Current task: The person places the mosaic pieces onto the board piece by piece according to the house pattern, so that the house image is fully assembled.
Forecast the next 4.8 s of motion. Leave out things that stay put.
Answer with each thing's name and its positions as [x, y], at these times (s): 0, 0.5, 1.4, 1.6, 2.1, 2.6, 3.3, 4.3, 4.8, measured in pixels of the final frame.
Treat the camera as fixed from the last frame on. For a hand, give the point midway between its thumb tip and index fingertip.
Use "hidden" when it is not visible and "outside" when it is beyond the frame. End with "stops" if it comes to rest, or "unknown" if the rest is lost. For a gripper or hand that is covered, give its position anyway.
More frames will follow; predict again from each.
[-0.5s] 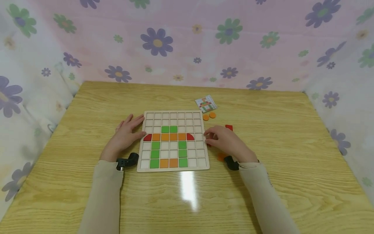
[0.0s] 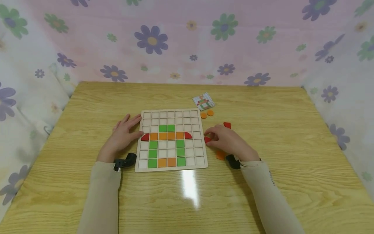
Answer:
red quarter-circle tile: [207, 140] [207, 139] [213, 139] [213, 137] [210, 134] [208, 133] [194, 132] [182, 127] [179, 128]
right hand: [209, 141] [210, 142] [217, 141] [216, 140] [213, 137] [210, 134] [196, 131] [184, 126] [181, 125]

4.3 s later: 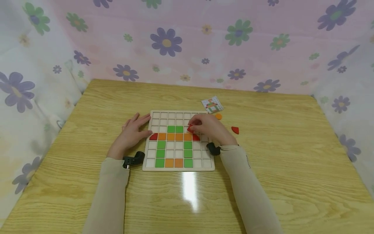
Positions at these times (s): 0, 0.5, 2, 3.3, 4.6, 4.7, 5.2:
red quarter-circle tile: [236, 130] [236, 130] [236, 130] [236, 129] [240, 127] [239, 125] [229, 125]
right hand: [193, 127] [190, 126] [198, 126] [240, 127] [241, 129] [239, 127] [229, 128]

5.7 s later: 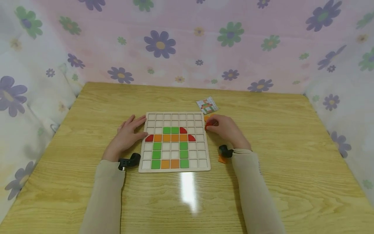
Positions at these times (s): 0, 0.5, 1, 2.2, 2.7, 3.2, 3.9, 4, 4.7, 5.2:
red quarter-circle tile: [209, 124] [193, 124] [177, 125] [158, 130] stops
right hand: [210, 126] [195, 124] [179, 124] [161, 128] [161, 129] [159, 126] [167, 131] [168, 132] [189, 136] [206, 142]

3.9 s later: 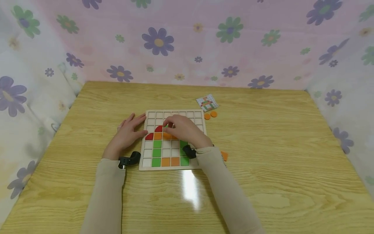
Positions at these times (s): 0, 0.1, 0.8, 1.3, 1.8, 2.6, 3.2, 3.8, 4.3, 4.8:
orange square tile: [224, 156] [224, 156] [224, 156] [224, 156] [224, 156] [223, 157] [222, 152] [217, 139] [210, 130] [197, 125]
right hand: [166, 129] [168, 130] [189, 134] [206, 140] [218, 148] [226, 159] [226, 153] [217, 142] [210, 133] [199, 125]

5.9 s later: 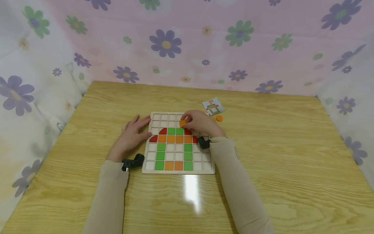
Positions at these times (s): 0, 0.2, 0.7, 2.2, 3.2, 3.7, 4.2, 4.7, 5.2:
orange round tile: [219, 118] [219, 118] [219, 118] hidden [220, 118] [220, 118] [221, 117] [215, 114] [202, 115]
right hand: [185, 124] [184, 124] [182, 124] [205, 116] [224, 118] [223, 119] [224, 117] [217, 114] [204, 115]

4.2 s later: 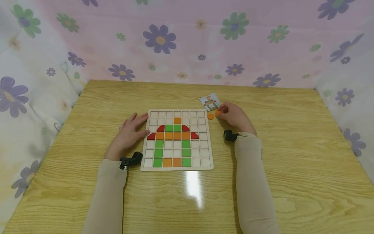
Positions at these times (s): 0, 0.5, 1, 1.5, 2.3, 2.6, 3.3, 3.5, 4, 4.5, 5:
orange round tile: [218, 113] [212, 110] [199, 111] [189, 114] [179, 112] stops
right hand: [221, 113] [215, 110] [201, 111] [191, 113] [181, 113] [180, 113] [180, 112] [180, 111] [188, 115] [205, 113] [213, 114]

